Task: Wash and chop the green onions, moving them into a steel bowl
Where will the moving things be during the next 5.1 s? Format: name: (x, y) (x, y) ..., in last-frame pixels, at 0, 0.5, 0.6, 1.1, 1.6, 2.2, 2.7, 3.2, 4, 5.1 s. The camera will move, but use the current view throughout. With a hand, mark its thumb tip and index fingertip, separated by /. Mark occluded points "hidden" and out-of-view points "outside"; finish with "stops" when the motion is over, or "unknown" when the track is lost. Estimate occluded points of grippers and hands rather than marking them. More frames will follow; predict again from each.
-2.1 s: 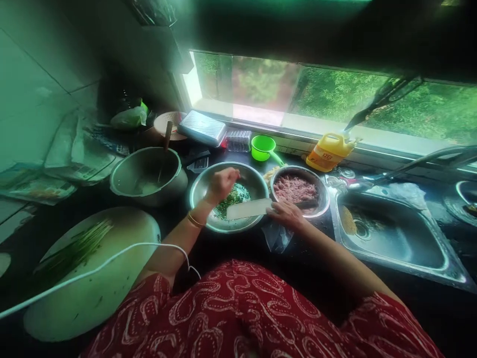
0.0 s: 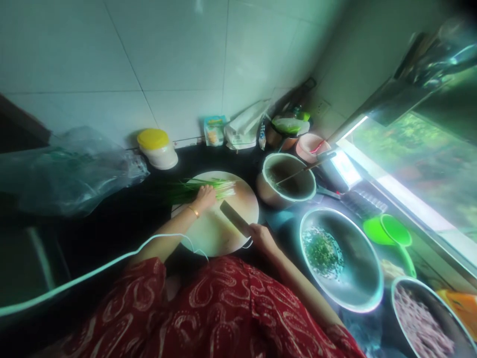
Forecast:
steel cleaver: (236, 220) (213, 216) (219, 207) (239, 210) (236, 209) (224, 206) (220, 196) (224, 192) (244, 211) (230, 210)
bunch of green onions: (204, 190) (194, 185) (189, 193) (201, 223) (198, 226) (193, 228) (176, 191) (191, 208) (209, 229) (206, 227)
left hand: (215, 198)/(213, 196) (198, 190)/(200, 188) (198, 203)/(200, 201) (214, 216)/(213, 212) (209, 188)/(210, 191) (199, 230)/(199, 226) (166, 209)/(168, 207) unknown
right hand: (250, 229)/(249, 237) (225, 223)/(225, 227) (230, 212)/(229, 215) (251, 218)/(250, 223) (252, 223)/(248, 225) (235, 213)/(235, 217) (229, 203)/(229, 205) (235, 201)/(234, 202) (259, 226)/(256, 227) (243, 225)/(239, 222)

